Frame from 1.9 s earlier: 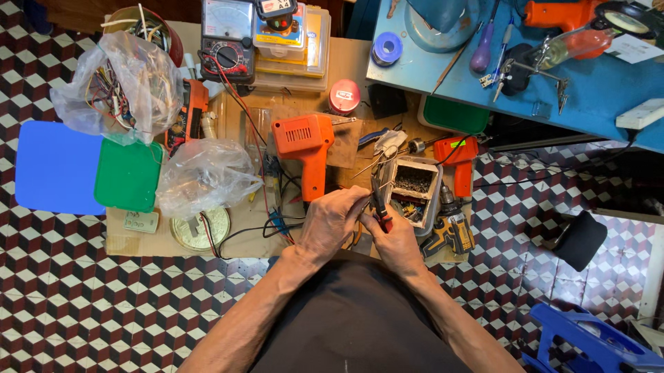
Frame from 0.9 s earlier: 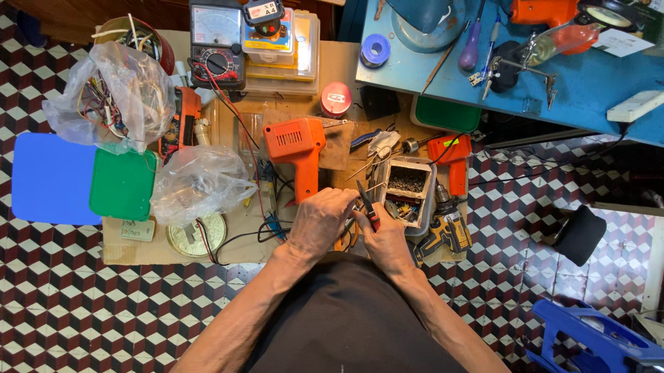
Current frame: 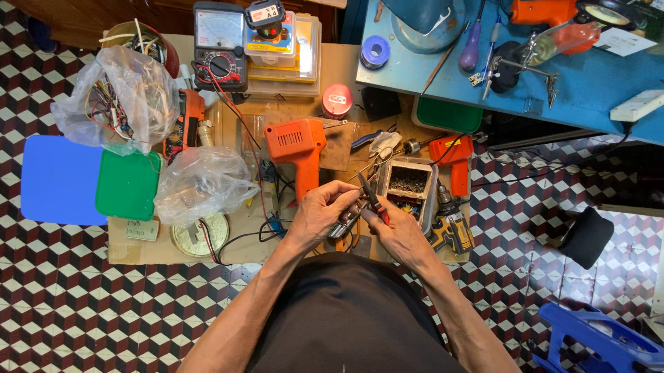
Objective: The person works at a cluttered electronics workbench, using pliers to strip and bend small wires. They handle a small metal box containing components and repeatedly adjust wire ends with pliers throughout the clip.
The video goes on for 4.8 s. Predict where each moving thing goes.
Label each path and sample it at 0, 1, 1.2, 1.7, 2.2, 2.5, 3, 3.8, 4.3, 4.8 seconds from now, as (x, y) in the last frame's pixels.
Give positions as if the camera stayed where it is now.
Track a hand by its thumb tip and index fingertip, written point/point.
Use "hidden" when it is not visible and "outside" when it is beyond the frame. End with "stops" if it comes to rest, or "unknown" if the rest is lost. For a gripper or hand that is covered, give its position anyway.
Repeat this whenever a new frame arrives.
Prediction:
red and black long-nose pliers: (378, 205) (381, 204) (383, 201) (378, 207) (374, 207) (375, 207) (371, 209) (371, 209) (371, 211) (373, 219)
short thin copper wire: hidden hidden hidden (375, 183) (373, 186) (376, 187) (364, 190) (351, 189) (358, 196) (360, 201)
left hand: (354, 194)/(361, 195) (358, 193)/(367, 192) (361, 197)/(367, 195) (358, 196)/(359, 185) (347, 203)/(355, 186) (356, 197)/(354, 185) (348, 204)/(339, 202) (342, 197)/(343, 187) (342, 205)/(348, 196) (343, 221)/(353, 209)
right hand: (366, 213)/(362, 202) (368, 209)/(365, 206) (369, 206)/(365, 205) (366, 213)/(364, 200) (365, 215)/(363, 220) (362, 212)/(365, 226) (362, 215)/(360, 214) (358, 213)/(361, 232) (359, 217)/(364, 228) (364, 228)/(363, 234)

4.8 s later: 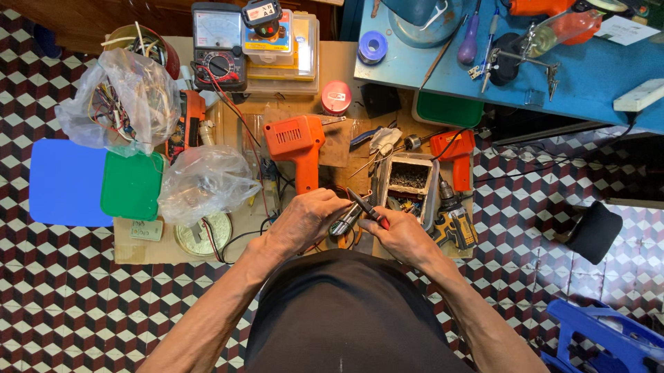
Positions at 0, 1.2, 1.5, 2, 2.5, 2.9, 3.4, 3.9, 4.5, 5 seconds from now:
red and black long-nose pliers: (373, 214) (393, 147) (401, 136) (389, 172) (387, 169) (386, 165) (384, 165) (381, 171) (383, 173) (389, 182)
short thin copper wire: (359, 196) (350, 161) (360, 143) (362, 133) (360, 131) (357, 131) (358, 130) (356, 132) (353, 136) (358, 144)
left hand: (343, 216)/(352, 204) (338, 175)/(338, 159) (349, 150)/(352, 138) (355, 137)/(357, 128) (352, 135)/(357, 130) (349, 138)/(353, 132) (352, 139)/(355, 136) (352, 141)/(355, 135) (350, 143)/(353, 140) (349, 150)/(353, 141)
right hand: (364, 224)/(364, 230) (366, 155)/(370, 142) (385, 150)/(381, 129) (380, 184)/(380, 198) (375, 176)/(369, 192) (376, 168)/(368, 175) (375, 167)/(372, 189) (372, 179)/(369, 195) (378, 183)/(375, 199) (385, 191)/(369, 190)

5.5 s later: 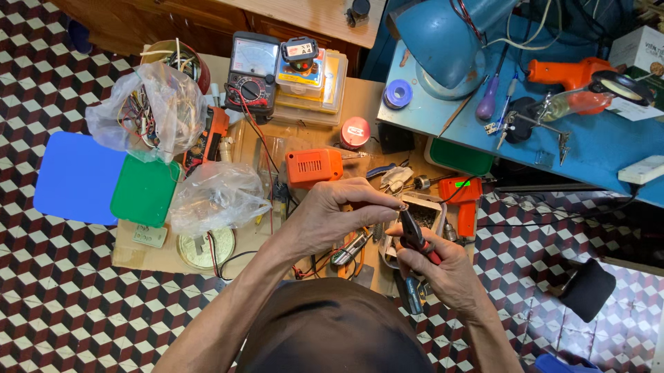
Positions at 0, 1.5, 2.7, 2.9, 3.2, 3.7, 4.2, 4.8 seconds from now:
red and black long-nose pliers: (416, 241) (429, 236) (401, 224) (397, 225) (393, 215) (376, 221) (372, 217) (375, 215)
short thin copper wire: (400, 208) (419, 202) (357, 153) (359, 154) (355, 151) (342, 159) (342, 163) (347, 172)
left hand: (387, 218)/(398, 205) (400, 225)/(377, 191) (365, 180)/(369, 174) (367, 179)/(370, 172) (363, 175)/(366, 169) (358, 172)/(358, 170) (357, 174)/(358, 172) (356, 178)/(355, 177)
right hand: (401, 254)/(393, 237) (407, 227)/(417, 213) (397, 228)/(381, 229) (392, 230)/(374, 230) (386, 219)/(377, 231) (377, 219)/(354, 220) (378, 216)/(352, 221) (375, 216)/(357, 224)

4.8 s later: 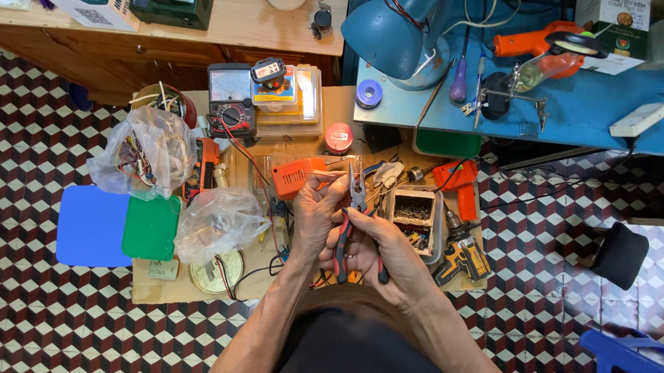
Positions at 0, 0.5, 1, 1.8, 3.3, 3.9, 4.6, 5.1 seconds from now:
red and black long-nose pliers: (359, 211) (368, 237) (370, 238) (369, 239) (377, 242) (395, 223) (386, 220) (369, 222)
short thin copper wire: (330, 175) (342, 198) (342, 201) (336, 201) (344, 193) (347, 178) (340, 174) (333, 157)
left hand: (340, 180)/(340, 179) (353, 203)/(355, 200) (358, 202)/(360, 200) (354, 204)/(354, 203) (362, 200)/(362, 195) (348, 182)/(358, 187) (349, 183)/(347, 177) (333, 170)/(343, 168)
right hand: (359, 213)/(343, 223) (364, 235)/(346, 251) (366, 236)/(346, 251) (362, 235)/(350, 255) (370, 242)/(353, 258) (393, 233)/(384, 242) (386, 228)/(380, 244) (372, 228)/(362, 242)

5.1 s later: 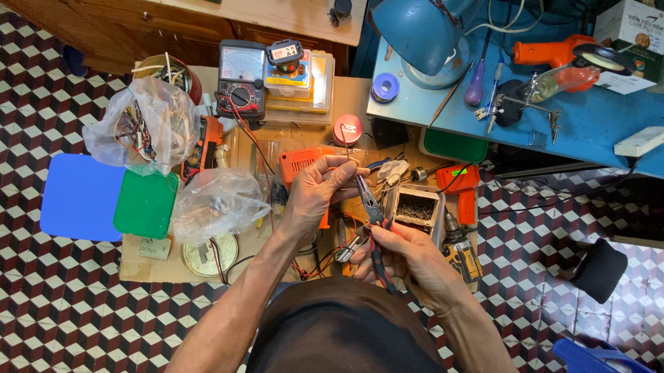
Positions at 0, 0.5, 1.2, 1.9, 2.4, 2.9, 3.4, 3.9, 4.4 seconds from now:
red and black long-nose pliers: (378, 222) (379, 220) (379, 220) (375, 222) (371, 233) (390, 204) (383, 196) stops
short thin copper wire: (348, 152) (357, 156) (357, 164) (354, 166) (345, 174) (344, 149) (350, 152) (351, 157) (352, 157)
right hand: (381, 228)/(368, 241) (380, 221)/(371, 238) (382, 222)/(373, 237) (383, 226)/(370, 238) (378, 232)/(367, 243) (387, 212)/(376, 221) (382, 205)/(373, 218) (381, 204)/(372, 219) (381, 201)/(373, 214)

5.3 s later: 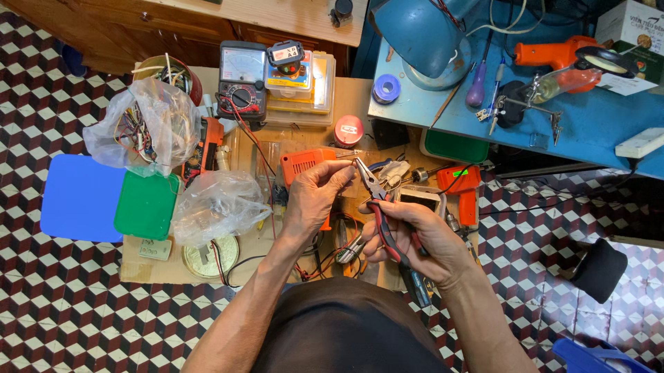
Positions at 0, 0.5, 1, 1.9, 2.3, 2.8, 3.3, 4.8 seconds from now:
red and black long-nose pliers: (381, 201) (381, 204) (379, 206) (387, 193) (387, 195) (404, 213) (430, 239) (439, 268)
short thin copper wire: (353, 163) (355, 164) (353, 168) (349, 165) (350, 166) (379, 183) (418, 221) (429, 259)
left hand: (350, 171)/(356, 165) (354, 176)/(358, 172) (346, 177)/(351, 173) (344, 170)/(347, 159) (345, 172)/(347, 161) (368, 190)/(379, 178) (406, 234)/(415, 208) (408, 271)/(424, 255)
right hand: (391, 201)/(372, 212) (388, 203)/(375, 215) (387, 205)/(376, 221) (391, 204)/(392, 181) (389, 204)/(390, 182) (387, 216)/(402, 210) (410, 228)/(421, 222) (413, 291)/(418, 283)

